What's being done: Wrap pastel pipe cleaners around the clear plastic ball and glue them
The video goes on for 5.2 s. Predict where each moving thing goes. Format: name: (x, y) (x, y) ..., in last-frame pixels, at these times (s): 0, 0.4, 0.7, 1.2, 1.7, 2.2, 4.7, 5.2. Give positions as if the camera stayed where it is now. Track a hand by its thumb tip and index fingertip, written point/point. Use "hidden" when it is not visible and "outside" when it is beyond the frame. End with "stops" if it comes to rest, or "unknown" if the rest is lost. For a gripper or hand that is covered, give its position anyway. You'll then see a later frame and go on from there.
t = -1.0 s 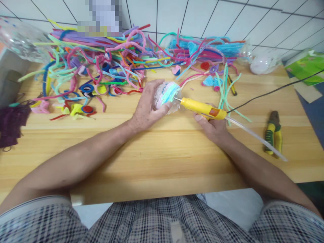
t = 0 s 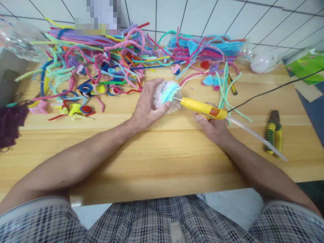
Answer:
yellow hot glue gun: (204, 109) (204, 108) (204, 108) (203, 108) (203, 107) (205, 106) hidden (268, 82)
left hand: (170, 107)/(164, 81) (169, 107)/(164, 81) (169, 106)/(164, 81) (169, 105)/(164, 81) (169, 105)/(164, 81) (169, 106)/(165, 82) (169, 103)/(163, 84) (175, 103)/(171, 83)

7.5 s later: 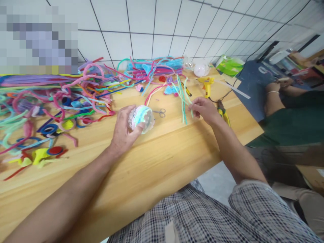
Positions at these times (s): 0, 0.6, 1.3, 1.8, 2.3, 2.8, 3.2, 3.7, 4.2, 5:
pale green pipe cleaner: (187, 101) (188, 100) (200, 82) (193, 86) (179, 87) (166, 93) (163, 93) stops
right hand: (189, 106)/(192, 106) (199, 109)/(199, 107) (198, 95)/(201, 97) (189, 98)/(194, 99) (169, 95)/(171, 96) (149, 102)/(156, 99) (150, 96)/(156, 97) (147, 97)/(156, 99) (147, 101)/(156, 101) (144, 107)/(152, 104)

